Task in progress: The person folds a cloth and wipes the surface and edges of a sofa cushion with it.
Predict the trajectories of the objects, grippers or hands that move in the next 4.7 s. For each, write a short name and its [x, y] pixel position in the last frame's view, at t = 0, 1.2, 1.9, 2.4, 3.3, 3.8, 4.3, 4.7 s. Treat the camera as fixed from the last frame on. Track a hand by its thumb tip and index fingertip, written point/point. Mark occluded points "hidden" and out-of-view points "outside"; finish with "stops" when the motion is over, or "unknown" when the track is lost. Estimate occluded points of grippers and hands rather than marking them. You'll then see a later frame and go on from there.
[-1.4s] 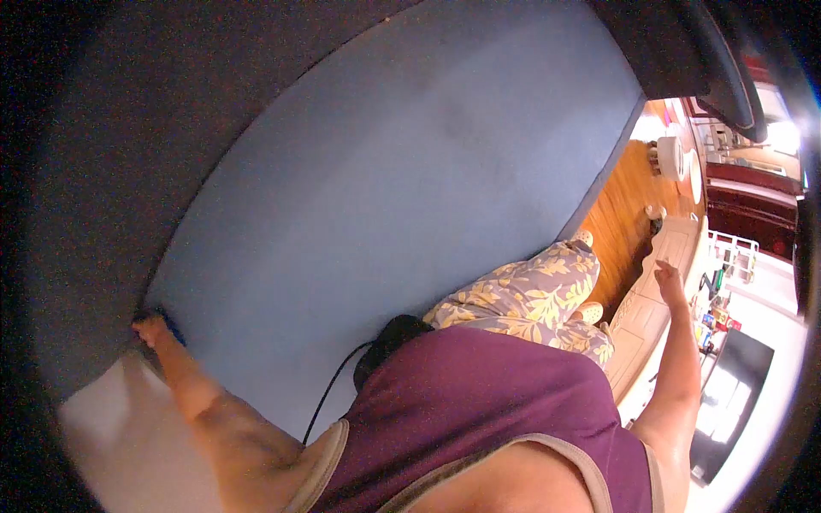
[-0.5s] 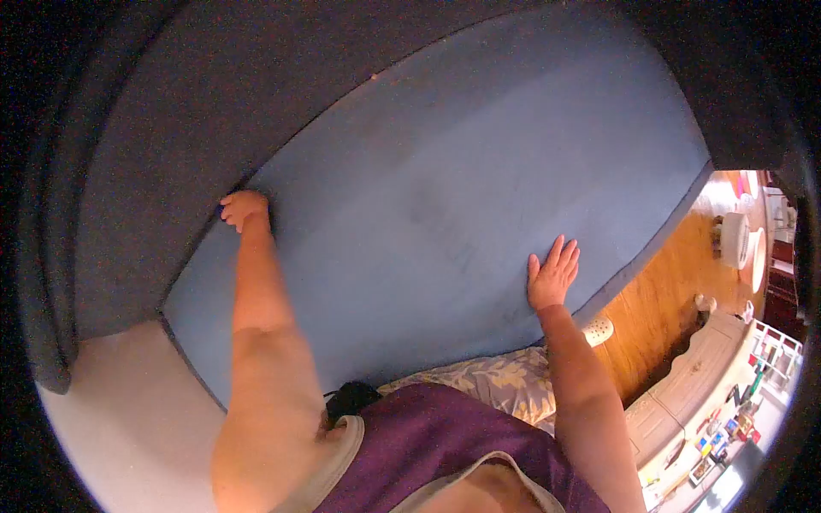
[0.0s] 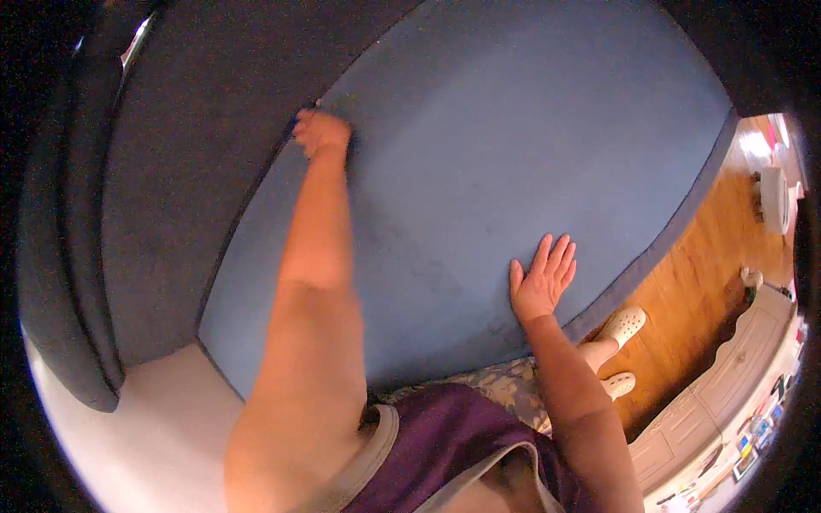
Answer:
dark blue cloth: [308, 126] [324, 159] [288, 128] [272, 153] [278, 149] [233, 239] [231, 217] [409, 93]
left hand: [329, 121]/[306, 115] [316, 151]/[303, 126] [312, 125]/[298, 123] [291, 155]/[275, 159] [300, 149]/[285, 151] [213, 238]/[201, 231] [246, 217]/[233, 214] [383, 112]/[378, 84]

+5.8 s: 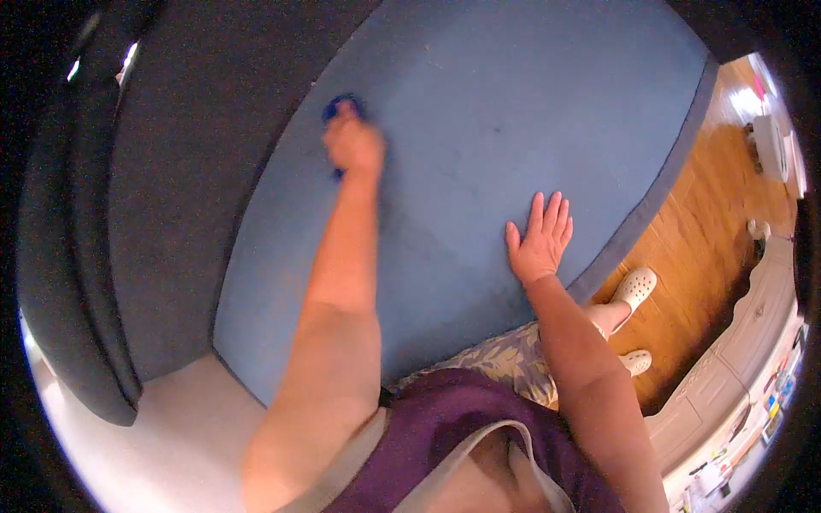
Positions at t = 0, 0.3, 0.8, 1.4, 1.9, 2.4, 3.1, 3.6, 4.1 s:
dark blue cloth: [344, 113] [276, 130] [300, 108] [283, 125] [518, 34] [659, 181] [688, 252] [540, 201] [725, 252]
left hand: [357, 126]/[346, 113] [290, 138]/[271, 129] [327, 90]/[306, 90] [289, 137]/[266, 133] [496, 45]/[504, 22] [652, 192]/[658, 178] [681, 266]/[691, 255] [531, 196]/[525, 169] [700, 246]/[717, 241]

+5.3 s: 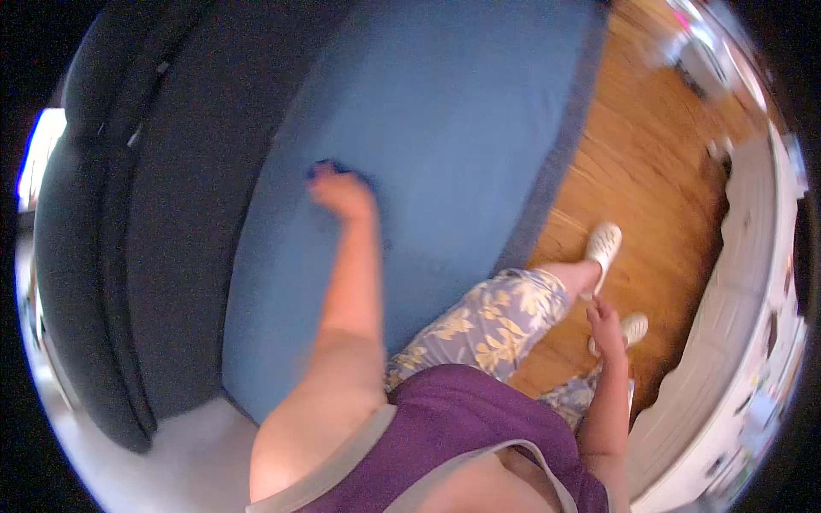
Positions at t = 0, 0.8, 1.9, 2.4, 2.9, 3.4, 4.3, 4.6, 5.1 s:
dark blue cloth: [332, 173] [338, 238] stops
left hand: [341, 167]/[329, 161] [300, 194]/[292, 180] [282, 142]/[289, 142] [290, 142]/[289, 145] [289, 145]/[285, 133] [296, 128]/[292, 118] [316, 113]/[315, 92] [352, 151]/[351, 120] [341, 260]/[341, 226]
right hand: [589, 307]/[591, 296] [484, 247]/[487, 224] [428, 269]/[420, 220] [430, 271]/[422, 222] [433, 270]/[425, 223] [435, 269]/[426, 224] [432, 272]/[427, 226] [437, 272]/[430, 224] [573, 308]/[584, 280]

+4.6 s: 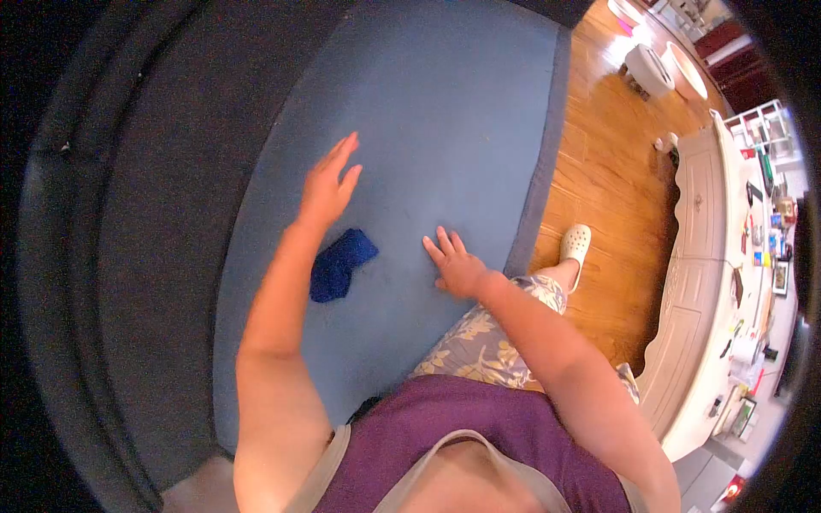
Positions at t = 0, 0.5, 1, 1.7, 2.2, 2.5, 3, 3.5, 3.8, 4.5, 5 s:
dark blue cloth: [340, 264] [340, 263] [392, 230] [560, 194] [321, 250] [330, 242] [335, 302] stops
left hand: [360, 170]/[359, 138] [338, 285]/[337, 250] [406, 228]/[399, 202] [561, 188]/[560, 157] [323, 257]/[310, 235] [343, 257]/[321, 233] [246, 304]/[230, 298] [260, 282]/[247, 269] [274, 293]/[261, 284] [299, 315]/[279, 312] [315, 331]/[305, 321]
right hand: [440, 284]/[428, 239] [573, 293]/[576, 269] [600, 313]/[605, 294] [601, 317]/[606, 299] [591, 316]/[595, 298] [586, 325]/[590, 311] [582, 289]/[583, 275] [303, 303]/[306, 271] [325, 329]/[313, 295] [645, 385]/[653, 372] [558, 244]/[551, 225]

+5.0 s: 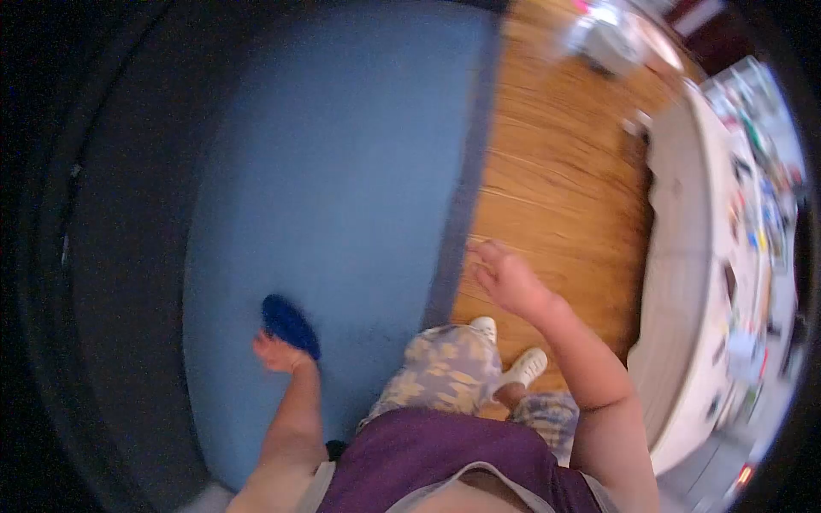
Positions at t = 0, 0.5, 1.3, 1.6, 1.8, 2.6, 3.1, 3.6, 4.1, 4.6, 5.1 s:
dark blue cloth: [291, 327] [291, 327] [273, 323] [336, 124] [439, 47] [450, 59] [466, 68] [463, 67] [467, 61] [469, 48] [462, 31]
left hand: [262, 344]/[255, 334] [262, 348]/[245, 344] [244, 304]/[233, 319] [355, 96]/[324, 105] [458, 34]/[436, 25] [463, 49]/[449, 28] [482, 53]/[464, 38] [478, 48]/[459, 37] [484, 47]/[465, 30] [485, 39]/[465, 22] [482, 26]/[463, 5]
right hand: [475, 270]/[471, 249] [325, 171]/[314, 147] [342, 128]/[338, 110] [450, 46]/[440, 45] [548, 55]/[547, 61] [591, 62]/[597, 66] [590, 67]/[594, 73] [595, 69]/[598, 75] [599, 68]/[601, 75] [600, 64]/[602, 71] [602, 59]/[604, 66]

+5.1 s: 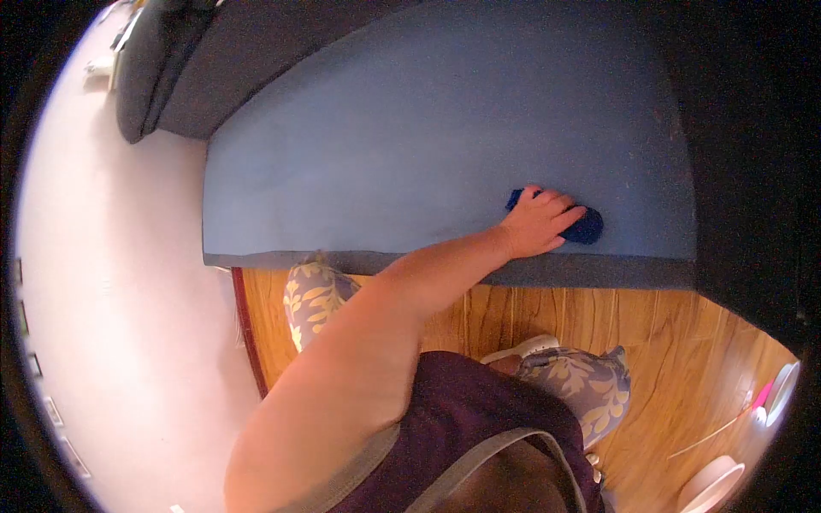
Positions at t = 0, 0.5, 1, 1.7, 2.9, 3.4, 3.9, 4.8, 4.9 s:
dark blue cloth: [571, 221] [499, 221] [454, 220] [473, 234] [248, 78] [259, 56] [356, 2] [287, 9] [270, 46]
left hand: [559, 245]/[582, 213] [498, 237]/[496, 215] [471, 241]/[452, 190] [468, 263]/[483, 212] [245, 67]/[229, 77] [271, 51]/[268, 51] [346, 9]/outside [285, 12]/[283, 2] [279, 33]/[267, 35]
right hand: [601, 419]/[596, 420] [589, 423]/[584, 421] [594, 402]/[588, 399] [614, 345]/[606, 347] [511, 113]/[514, 74] [464, 86]/[472, 51] [432, 79]/[440, 48] [400, 75]/[410, 39] unknown

